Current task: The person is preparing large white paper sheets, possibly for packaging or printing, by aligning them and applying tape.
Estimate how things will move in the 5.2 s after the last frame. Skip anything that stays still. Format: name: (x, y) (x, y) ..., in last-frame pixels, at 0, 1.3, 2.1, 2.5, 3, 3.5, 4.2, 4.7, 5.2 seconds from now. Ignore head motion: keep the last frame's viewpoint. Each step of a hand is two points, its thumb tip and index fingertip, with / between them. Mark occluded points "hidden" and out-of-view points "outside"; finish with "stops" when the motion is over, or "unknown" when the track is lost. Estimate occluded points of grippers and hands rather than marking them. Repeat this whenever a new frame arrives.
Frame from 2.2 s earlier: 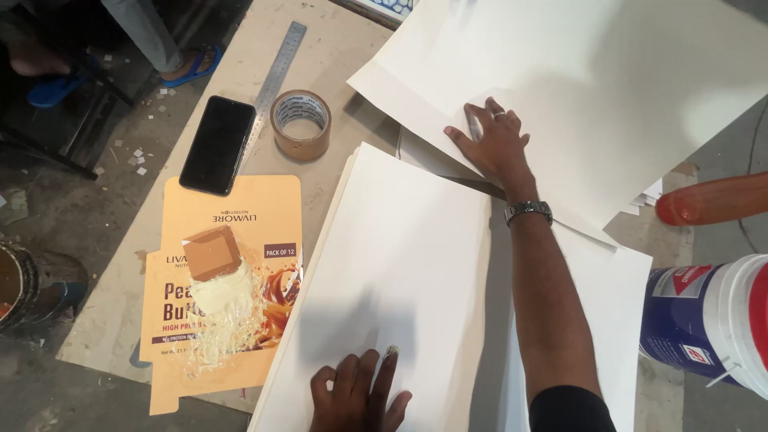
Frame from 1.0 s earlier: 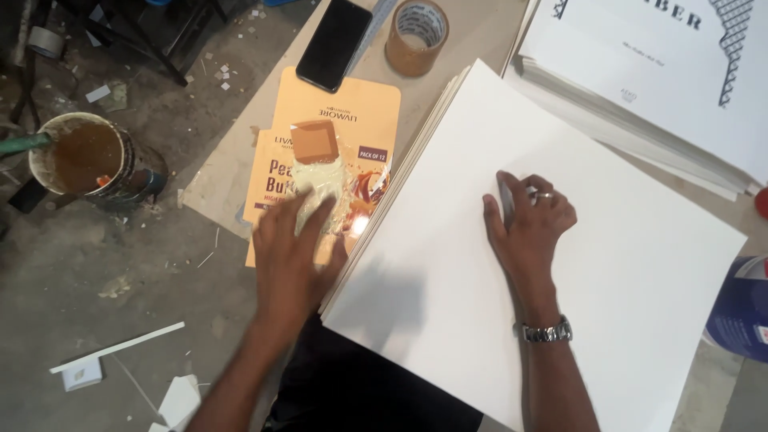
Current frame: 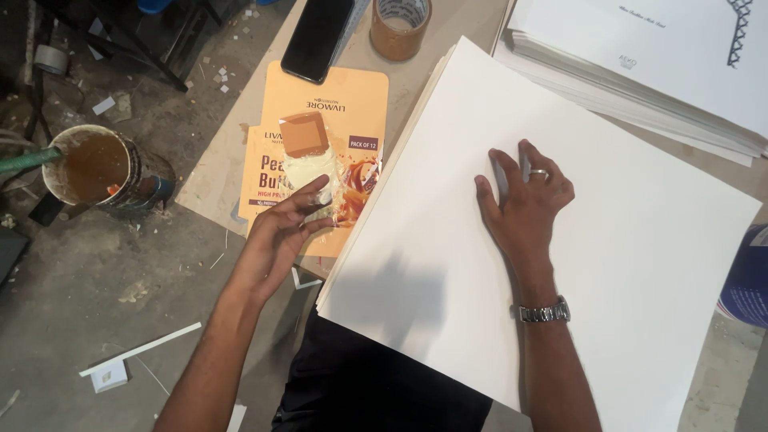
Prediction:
left hand: (296, 218)/(322, 205) (442, 60)/(454, 47) (435, 59)/(450, 49) (432, 52)/(455, 40) (419, 86)/(436, 85) (369, 199)/(388, 195) (322, 321)/(332, 321) (326, 340)/(326, 334) (315, 321)/(332, 330)

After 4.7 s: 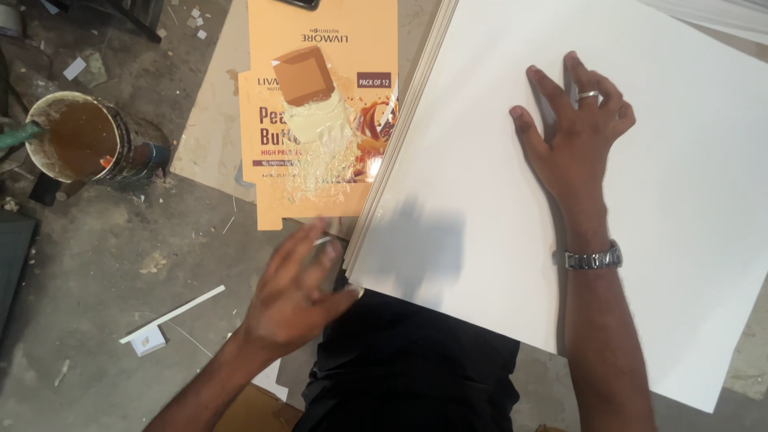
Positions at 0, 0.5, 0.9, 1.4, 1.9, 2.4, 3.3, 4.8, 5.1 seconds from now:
left hand: (351, 298)/(350, 292) (337, 280)/(356, 287) (409, 19)/outside outside (382, 173)/(400, 163) (333, 318)/(361, 320) (450, 310)/(483, 265) (479, 273)/(463, 237) (479, 263)/(461, 215)
right hand: (514, 114)/(534, 77) (515, 110)/(534, 75) (512, 112)/(530, 73) (510, 116)/(528, 79) (509, 115)/(527, 78) (506, 125)/(531, 84) (480, 344)/(489, 268) outside outside

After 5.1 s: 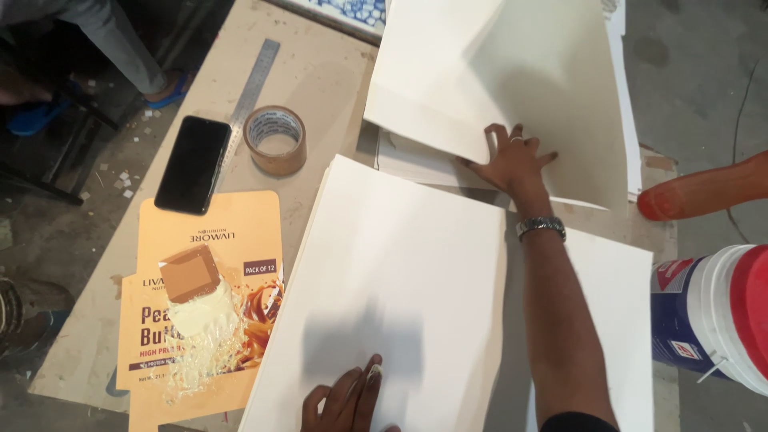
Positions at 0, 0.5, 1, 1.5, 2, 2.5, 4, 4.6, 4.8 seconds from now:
large white paper sheet with black print: (504, 78) (541, 57) (537, 56) (521, 63) (503, 63) (497, 64) (508, 63) (486, 70) (501, 66)
left hand: (393, 420)/(370, 371) (395, 413)/(385, 354) (457, 305)/(432, 239) (438, 261)/(413, 214) (422, 259)/(403, 214) (422, 258)/(404, 215) (420, 231)/(402, 197) (423, 224)/(402, 193) (422, 224)/(401, 192)
right hand: (456, 161)/(492, 129) (457, 166)/(486, 127) (459, 165)/(487, 129) (463, 169)/(490, 130) (473, 163)/(488, 131) (469, 165)/(490, 132) (469, 169)/(491, 133) (474, 173)/(494, 135) (476, 172)/(494, 135)

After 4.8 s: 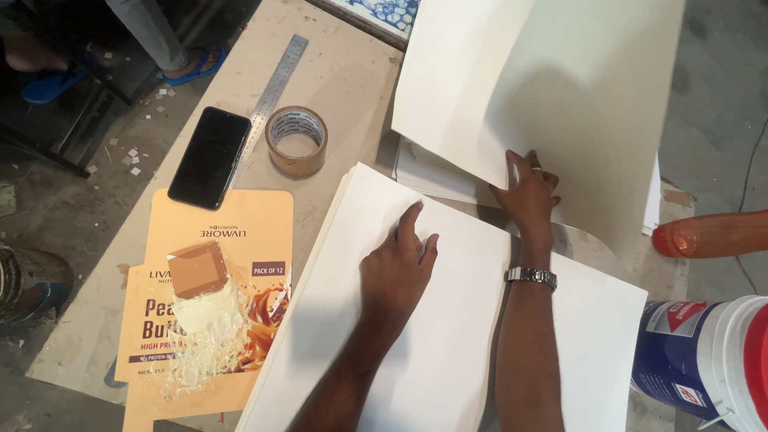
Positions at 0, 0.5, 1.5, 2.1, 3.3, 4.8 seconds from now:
large white paper sheet with black print: (528, 90) (536, 89) (539, 108) (504, 188) (478, 222) (465, 215)
left hand: (433, 240)/(415, 206) (435, 240)/(408, 199) (428, 229)/(352, 195) (306, 216)/(248, 202) (442, 269)/(400, 211) (445, 251)/(372, 204)
right hand: (488, 190)/(510, 154) (518, 155)/(523, 152) (497, 193)/(491, 198) (492, 316)/(495, 274) (470, 307)/(520, 272) (397, 356)/(433, 273)

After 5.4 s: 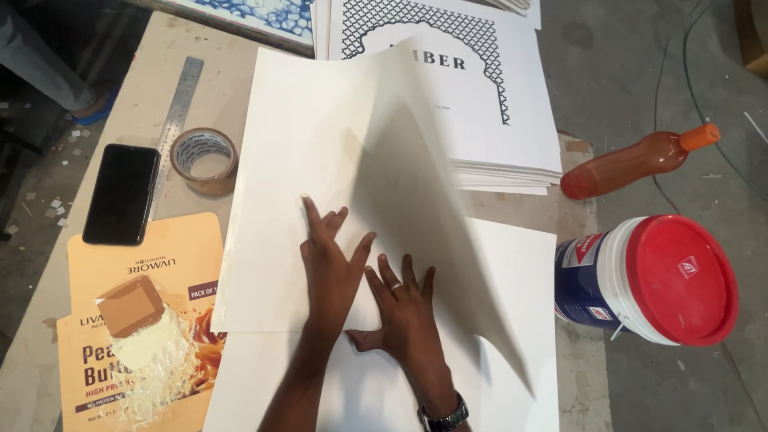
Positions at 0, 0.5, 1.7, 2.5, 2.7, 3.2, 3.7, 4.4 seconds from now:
large white paper sheet with black print: (360, 204) (361, 207) (395, 188) (400, 191) (402, 190) (372, 191) (368, 187) (380, 180)
left hand: (372, 239)/(307, 197) (360, 236)/(304, 199) (378, 250)/(351, 210) (382, 247)/(336, 208) (382, 247)/(336, 209) (381, 247)/(336, 209) (381, 243)/(336, 203) (375, 240)/(327, 196)
right hand: (352, 341)/(371, 267) (377, 325)/(379, 263) (383, 307)/(392, 249) (387, 307)/(394, 249) (388, 307)/(393, 248) (386, 307)/(394, 246) (385, 304)/(395, 244) (381, 301)/(381, 245)

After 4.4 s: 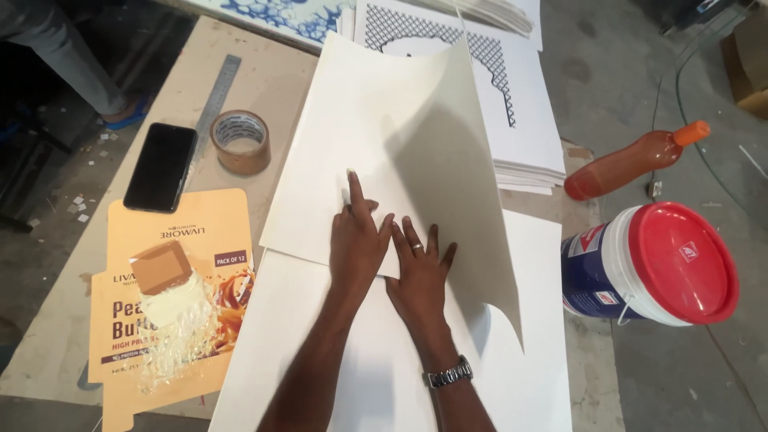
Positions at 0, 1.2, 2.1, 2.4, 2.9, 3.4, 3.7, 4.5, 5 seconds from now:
large white paper sheet with black print: (396, 162) (446, 154) (406, 169) (404, 170) (435, 164) (450, 164) (398, 165) (411, 160) (396, 166)
left hand: (391, 217)/(348, 173) (390, 219)/(360, 177) (267, 266)/(278, 235) (250, 271)/(271, 248) (250, 266)/(262, 249) (242, 264)/(260, 247) (239, 278)/(247, 254) (398, 220)/(373, 186) (403, 226)/(387, 194)
right hand: (394, 278)/(395, 224) (387, 281)/(395, 227) (397, 277)/(399, 229) (397, 273)/(401, 227) (394, 274)/(400, 226) (395, 274)/(398, 223) (394, 272)/(399, 223) (376, 264)/(401, 220) (380, 261)/(403, 223)

